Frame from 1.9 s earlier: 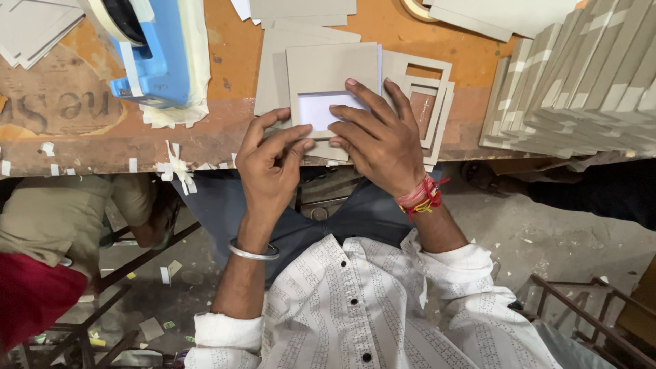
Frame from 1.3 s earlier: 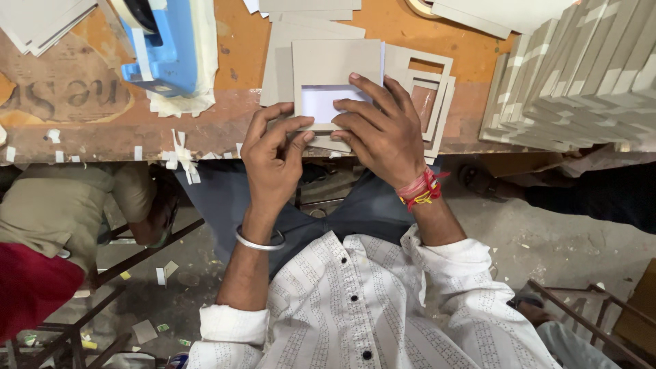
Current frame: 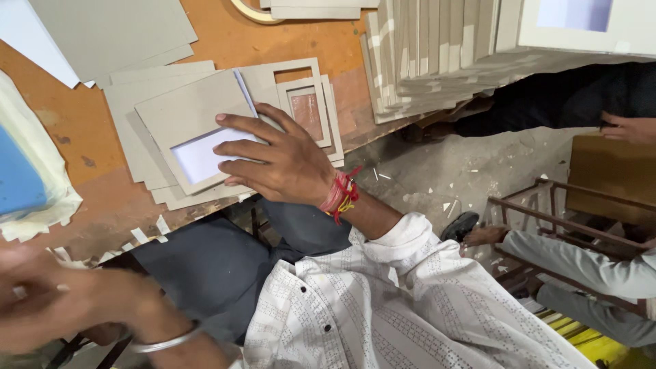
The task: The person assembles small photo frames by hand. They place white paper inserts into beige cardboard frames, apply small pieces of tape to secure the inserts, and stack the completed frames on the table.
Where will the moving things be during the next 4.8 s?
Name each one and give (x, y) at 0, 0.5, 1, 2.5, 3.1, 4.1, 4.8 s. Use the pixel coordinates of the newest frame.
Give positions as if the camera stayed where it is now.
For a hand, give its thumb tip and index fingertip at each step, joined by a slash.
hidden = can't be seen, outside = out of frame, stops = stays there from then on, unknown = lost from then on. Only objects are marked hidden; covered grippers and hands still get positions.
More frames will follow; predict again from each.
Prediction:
beige cardboard box frame with window: (197, 129) (199, 130) (207, 133) (205, 133) (207, 131) stops
small strip of white tape: hidden hidden hidden hidden outside (66, 233) (155, 196)
small strip of white tape: hidden hidden hidden hidden outside (155, 228) (221, 194)
left hand: (95, 215)/(91, 213) (14, 219)/(22, 219) outside outside outside (152, 228)/(67, 227) (214, 194)/(157, 185)

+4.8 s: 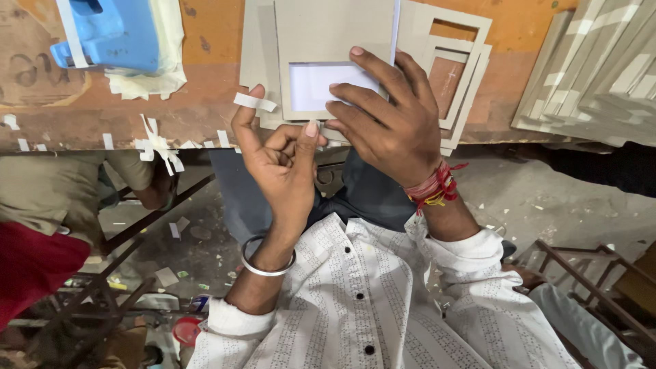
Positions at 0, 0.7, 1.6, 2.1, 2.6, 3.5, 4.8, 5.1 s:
beige cardboard box frame with window: (336, 56) (335, 67) (333, 105) (317, 180) (335, 105) (338, 76) (339, 86) (337, 86)
small strip of white tape: (255, 103) (263, 106) (244, 144) (201, 177) (220, 118) (257, 92) (227, 141) (213, 132)
small strip of white tape: (317, 128) (320, 143) (315, 159) (320, 213) (309, 155) (289, 53) (295, 59) (293, 59)
left hand: (312, 125)/(259, 91) (314, 127)/(267, 97) (313, 166)/(240, 136) (315, 187)/(213, 164) (296, 142)/(226, 105) (312, 131)/(263, 78) (286, 133)/(228, 118) (285, 133)/(217, 112)
right hand: (328, 124)/(335, 106) (332, 125)/(333, 117) (332, 160)/(334, 150) (341, 238)/(348, 205) (314, 182)/(312, 184) (357, 143)/(356, 32) (342, 150)/(349, 89) (341, 148)/(348, 88)

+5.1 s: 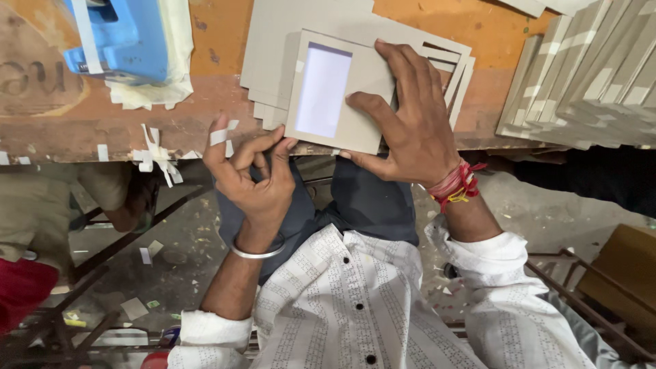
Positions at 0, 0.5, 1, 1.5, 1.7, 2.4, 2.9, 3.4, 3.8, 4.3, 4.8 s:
beige cardboard box frame with window: (340, 92) (342, 93) (341, 91) (339, 93) (343, 92) (331, 115) (331, 143) (319, 215) (338, 136) (337, 94) (340, 87)
small strip of white tape: (219, 136) (238, 126) (240, 125) (337, 156) (345, 151) (329, 169) (346, 202) (343, 200) (341, 199) (325, 47) (331, 39)
small strip of white tape: (299, 67) (304, 67) (308, 64) (303, 68) (304, 67) (288, 93) (286, 120) (283, 187) (320, 101) (377, 120) hidden
left hand: (288, 137)/(225, 116) (287, 133)/(243, 109) (289, 138)/(249, 117) (339, 162)/(339, 170) (345, 152)/(346, 167) (328, 166)/(330, 172) (343, 191)/(339, 190) (332, 203)/(328, 193) (352, 221)/(312, 182) (312, 123)/(262, 76) (313, 147)/(296, 120)
right hand: (343, 152)/(351, 94) (346, 154)/(341, 125) (354, 156)/(331, 115) (341, 160)/(326, 108) (338, 157)/(327, 106) (353, 175)/(332, 124) (360, 206)/(344, 155) (367, 271)/(338, 216) (345, 223)/(391, 142) (329, 228)/(363, 202) (341, 163)/(361, 39)

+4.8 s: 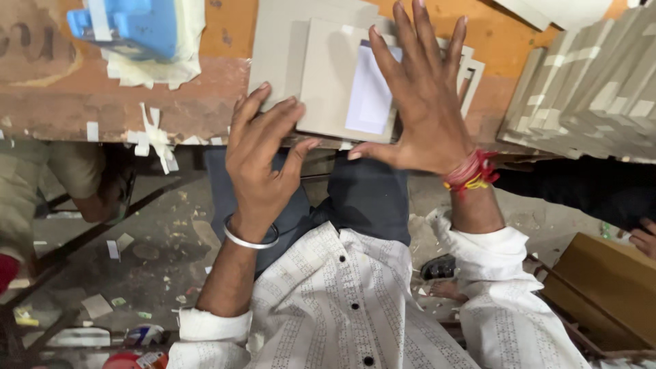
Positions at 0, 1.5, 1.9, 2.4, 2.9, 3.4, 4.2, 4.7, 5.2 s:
beige cardboard box frame with window: (351, 80) (346, 80) (346, 81) (344, 82) (354, 82) (357, 93) (340, 107) (337, 111) (350, 169)
small strip of white tape: (346, 30) (343, 27) (340, 28) (343, 27) (349, 27) (346, 40) (329, 54) (337, 64) (376, 120)
small strip of white tape: hidden hidden hidden hidden hidden hidden (298, 163) (312, 162) (333, 225)
small strip of white tape: hidden hidden hidden hidden hidden hidden (247, 165) (257, 143) (245, 202)
left hand: (314, 140)/(300, 111) (298, 123)/(302, 114) (296, 127)/(300, 119) (287, 128)/(283, 117) (85, 5)/(81, 20) (67, 55)/(21, 40) (302, 168)/(257, 165) (308, 160)/(265, 143) (307, 197)/(250, 192)
right hand: (341, 158)/(370, 35) (346, 149)/(356, 135) (357, 151)/(351, 136) (357, 146)/(356, 137) (359, 140)/(356, 130) (360, 146)/(353, 134) (352, 160)/(350, 147) (360, 162)/(354, 152) (370, 243)/(370, 233)

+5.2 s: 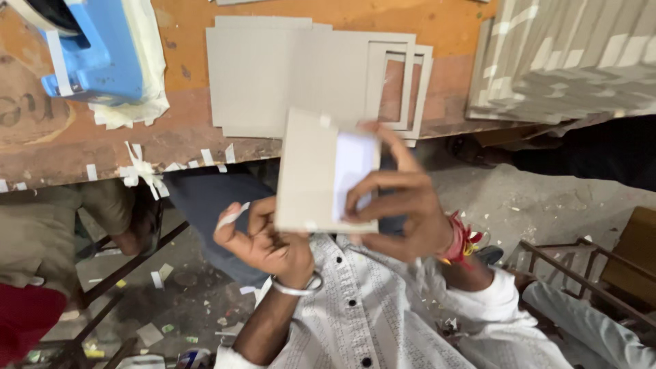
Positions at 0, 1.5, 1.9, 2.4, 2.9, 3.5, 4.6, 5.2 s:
beige cardboard box frame with window: (328, 172) outside outside outside outside outside hidden hidden
flat die-cut cardboard blank with window: (343, 80) (343, 80) (343, 80) (343, 80) (343, 80) (343, 80) (352, 104) (352, 185)
small strip of white tape: (311, 225) outside outside outside outside hidden hidden hidden
small strip of white tape: (234, 214) (236, 192) (237, 182) (238, 178) (316, 182) (324, 166) (275, 168) (258, 164)
left hand: (292, 203)/(239, 204) (274, 219)/(234, 190) (269, 209)/(235, 181) (279, 209)/(238, 175) (302, 238)/(307, 176) (300, 221)/(319, 163) (290, 181)/(273, 164) (305, 195)/(257, 164)
right hand: (353, 241)/(350, 230) outside outside outside outside (379, 178)/(371, 173) (380, 165)/(384, 160) (402, 169)/(408, 158)

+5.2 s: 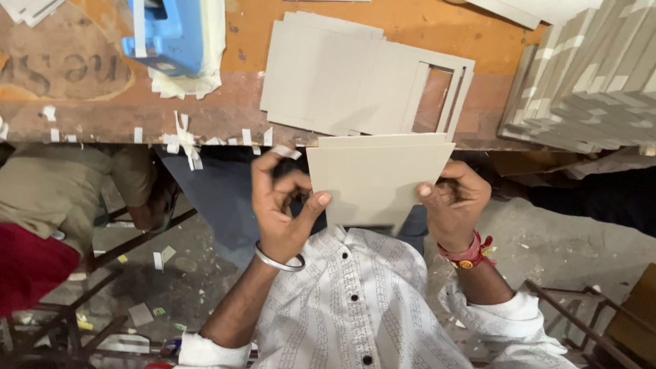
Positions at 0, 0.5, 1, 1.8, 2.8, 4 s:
flat die-cut cardboard blank with window: (377, 182) (396, 298) (360, 203) (314, 177) (627, 218) (381, 191)
small strip of white tape: (286, 152) (400, 249) (278, 98) (220, 110) (280, 164) (318, 146)
left hand: (326, 189)/(285, 151) (339, 313)/(397, 249) (315, 158)/(283, 95) (274, 148)/(231, 110) (290, 178)/(285, 162) (345, 202)/(314, 147)
right hand: (423, 179)/(429, 169) (457, 264)/(445, 263) (406, 180)/(403, 174) (385, 207)/(386, 206) (553, 238)/(547, 228) (325, 270)/(318, 248)

